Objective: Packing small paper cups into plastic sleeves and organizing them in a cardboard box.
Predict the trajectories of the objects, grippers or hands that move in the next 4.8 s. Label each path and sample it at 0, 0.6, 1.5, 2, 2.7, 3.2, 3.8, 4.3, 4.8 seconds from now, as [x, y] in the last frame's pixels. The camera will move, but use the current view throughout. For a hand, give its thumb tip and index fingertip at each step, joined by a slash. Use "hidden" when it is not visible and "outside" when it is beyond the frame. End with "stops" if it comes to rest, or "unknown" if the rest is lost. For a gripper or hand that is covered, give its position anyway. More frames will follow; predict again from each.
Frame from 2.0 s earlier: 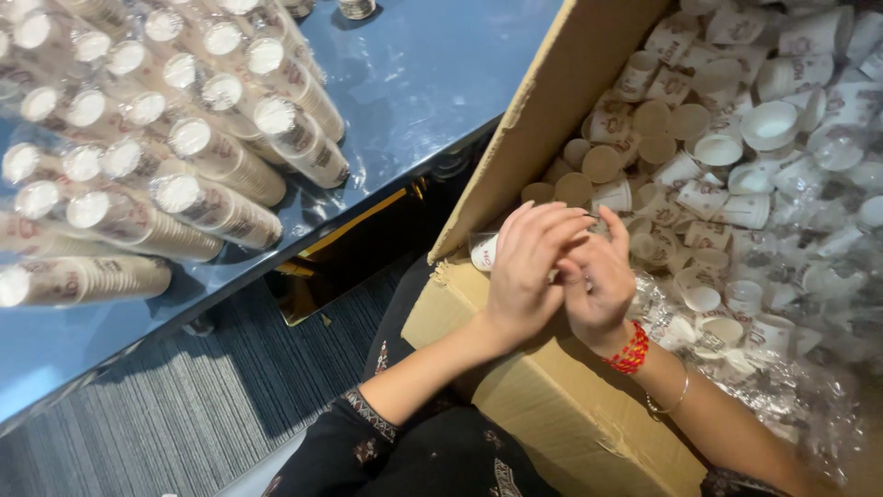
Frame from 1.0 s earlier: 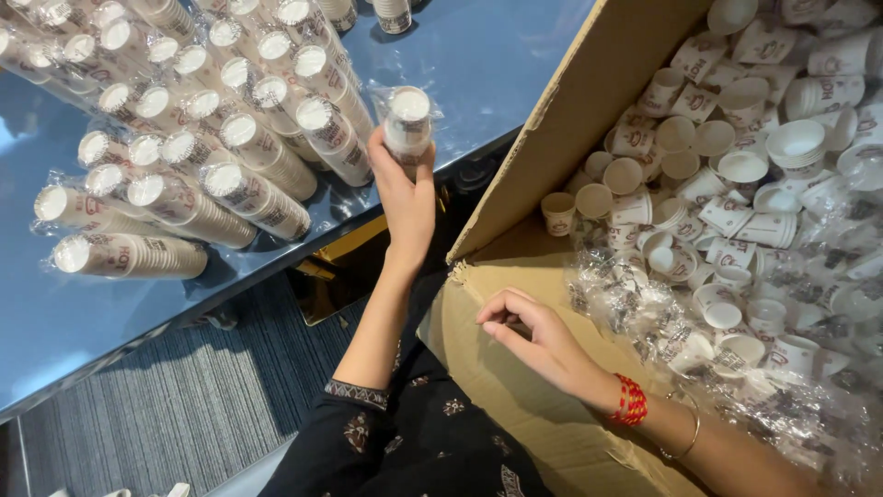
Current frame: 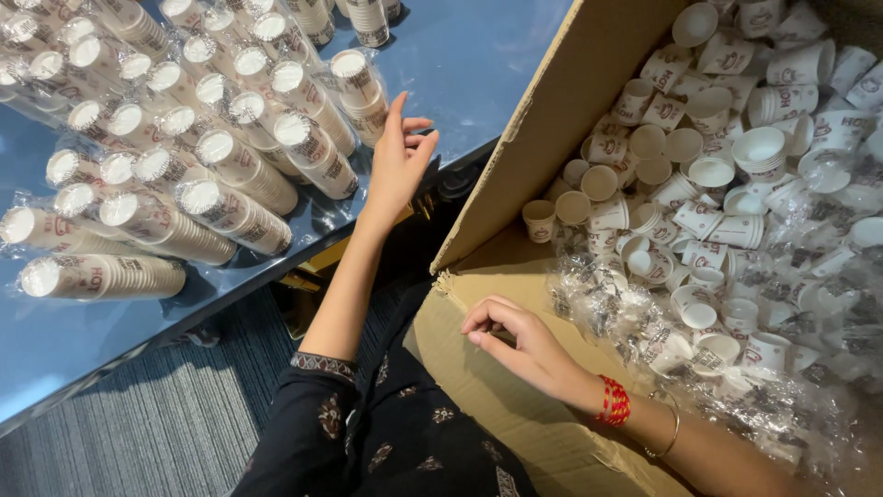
plastic-wrapped sleeve of paper cups: [362, 97] [337, 83] stops
stack of white paper cups: hidden hidden hidden hidden hidden [723, 215] [679, 203] [673, 225] [651, 225]
left hand: [433, 136]/[404, 93] [402, 76]/[393, 67] [567, 295]/[570, 281] [556, 297]/[552, 270] [552, 294]/[545, 268] [550, 294]/[539, 271] [548, 293]/[543, 267] [576, 285]/[577, 241] [587, 300]/[579, 209]
right hand: [475, 336]/[471, 332] [471, 341]/[467, 336] [653, 240]/[661, 204] outside [670, 186]/[671, 158] [764, 219]/[764, 166] [683, 232]/[687, 179] [665, 248]/[697, 203] [656, 239]/[672, 197]

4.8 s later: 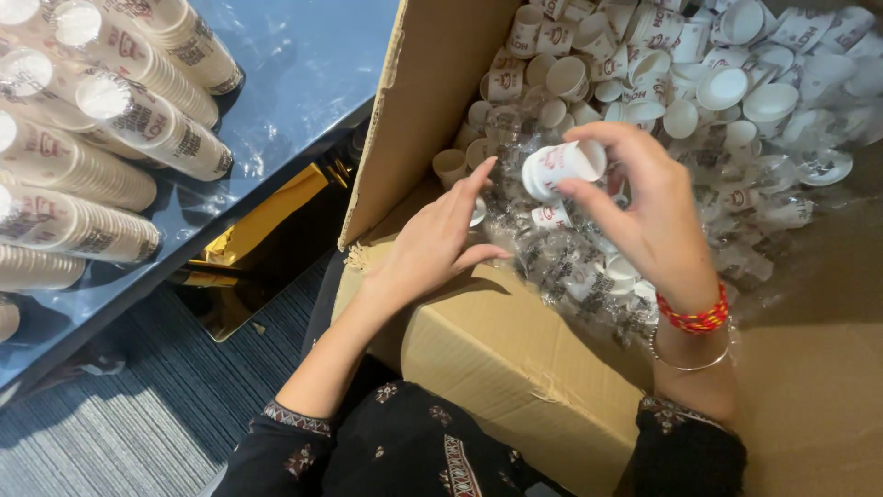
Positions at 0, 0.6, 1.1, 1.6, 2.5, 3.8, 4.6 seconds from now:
stack of white paper cups: [559, 168] [454, 184] [460, 191] [471, 217] [461, 210] [452, 189] [441, 193]
short stack of white paper cups: hidden hidden [543, 150] [548, 166] [481, 206] hidden hidden
left hand: [509, 255]/[488, 161] [444, 210]/[449, 164] [448, 212]/[457, 158] [447, 201]/[464, 184] [442, 200]/[448, 180] [418, 190]/[428, 171] [411, 189]/[424, 168]
right hand: [565, 182]/[575, 136] [463, 222]/[463, 191] [526, 170]/[537, 120] [551, 177]/[561, 128] [489, 207]/[482, 166] [491, 223]/[475, 199] [457, 230]/[472, 217]

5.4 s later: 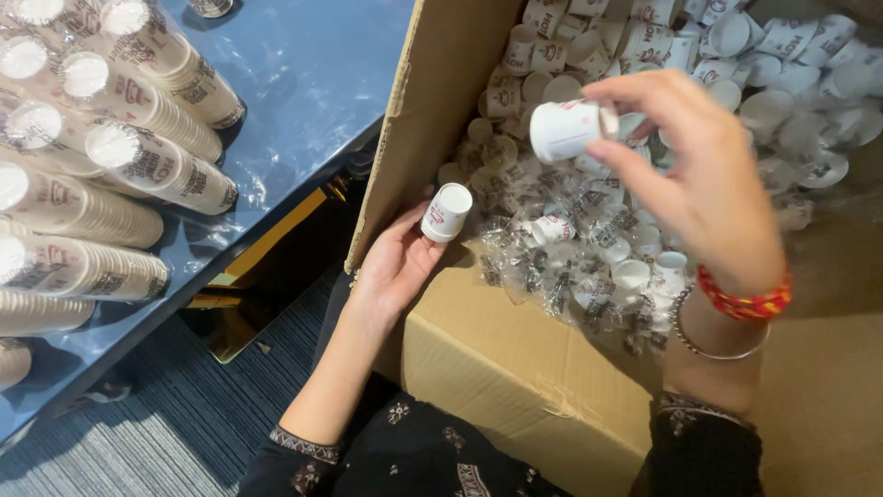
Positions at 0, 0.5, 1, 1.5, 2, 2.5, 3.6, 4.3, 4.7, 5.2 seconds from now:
stack of white paper cups: [446, 213] [456, 212] [471, 226] [449, 209] [455, 201] [457, 211] [456, 204] [461, 206] [466, 220] [454, 208]
short stack of white paper cups: [570, 130] [604, 130] [492, 215] hidden hidden hidden hidden hidden hidden hidden
white paper cup: [550, 229] [550, 229] [550, 229] [550, 229] [551, 202] [478, 202] hidden hidden hidden hidden
white paper cup: hidden hidden hidden hidden hidden hidden [607, 109] [528, 157] [478, 216] hidden
left hand: [419, 205]/[431, 191] [427, 208]/[437, 192] [455, 219]/[457, 202] [419, 205]/[431, 186] [430, 206]/[431, 184] [437, 210]/[440, 188] [427, 205]/[432, 186] [433, 206]/[438, 188] [458, 216]/[467, 190] [432, 203]/[439, 186]
right hand: [592, 146]/[592, 96] [614, 139]/[634, 90] [510, 229]/[487, 198] [550, 233]/[528, 219] [560, 219]/[542, 199] [475, 209]/[462, 176] [589, 135]/[602, 89] [543, 172]/[528, 137] [502, 201]/[477, 160] [573, 154]/[581, 114]

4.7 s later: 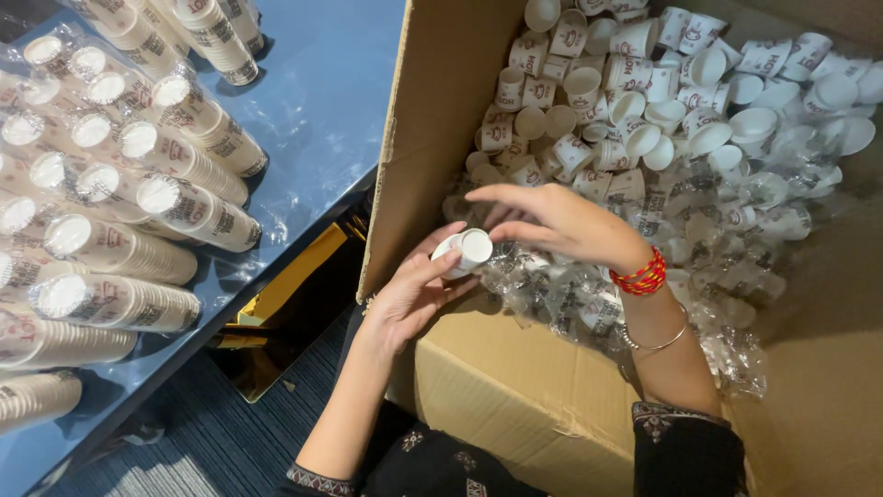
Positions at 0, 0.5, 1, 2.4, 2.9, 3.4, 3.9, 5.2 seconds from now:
stack of white paper cups: [462, 253] [452, 242] [450, 245] [457, 257] [483, 271] [479, 269] [468, 275] [471, 262]
white paper cup: hidden hidden hidden hidden [609, 147] [612, 123] [488, 244] hidden
left hand: [453, 250]/[463, 225] [431, 238]/[439, 222] [427, 240]/[438, 224] [487, 276]/[472, 251] [505, 299]/[490, 275] [500, 297]/[484, 274] [493, 295]/[487, 250] [486, 276]/[482, 255]
right hand: [493, 234]/[469, 198] [565, 186]/[571, 148] [568, 154]/[573, 127] [611, 151]/[625, 106] [629, 144]/[629, 133] [590, 153]/[615, 95] [495, 253]/[470, 231] [646, 113]/[653, 80]

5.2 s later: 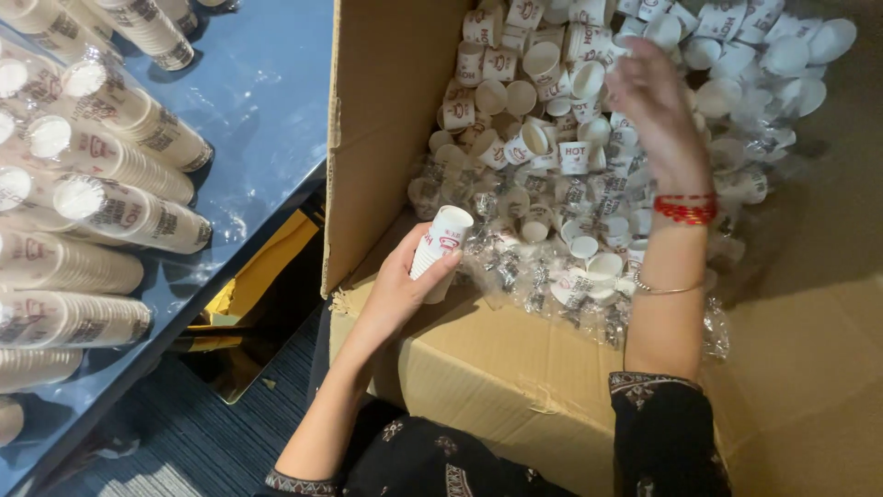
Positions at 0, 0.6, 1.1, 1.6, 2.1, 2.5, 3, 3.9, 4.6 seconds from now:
stack of white paper cups: [440, 244] [448, 248] [444, 247] [441, 245] [445, 245] [439, 244] [439, 244] [440, 242] [419, 237]
left hand: [457, 259]/[452, 236] [465, 267]/[459, 240] [462, 264]/[454, 237] [458, 260]/[452, 236] [461, 262]/[454, 237] [457, 260]/[449, 237] [457, 262]/[450, 235] [457, 257]/[450, 236] [433, 238]/[432, 227]
right hand: [610, 76]/[616, 39] [754, 99]/[794, 103] [698, 100]/[692, 104] [725, 62]/[719, 58] [731, 92]/[697, 106] [601, 105]/[584, 80] [693, 128]/[705, 154] [640, 90]/[627, 78] [670, 120]/[711, 104]

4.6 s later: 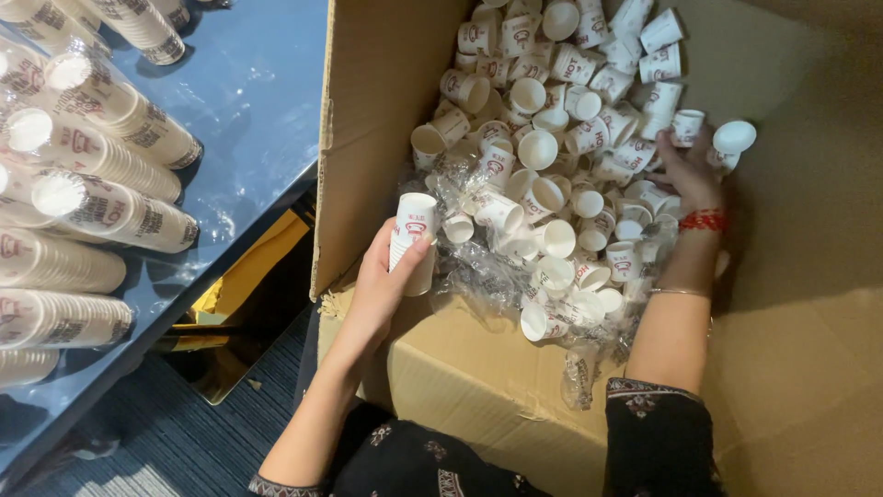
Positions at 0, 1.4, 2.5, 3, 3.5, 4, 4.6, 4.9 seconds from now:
stack of white paper cups: [413, 240] [418, 245] [380, 235] stops
left hand: [427, 242]/[427, 230] [434, 245]/[434, 231] [377, 229]/[393, 221] stops
right hand: [663, 132]/[703, 118] [657, 146]/[660, 149] [635, 119]/[647, 93] [609, 148]/[620, 136] [598, 153]/[614, 129] [562, 158]/[557, 117] [502, 170]/[489, 127] [466, 206]/[457, 164]

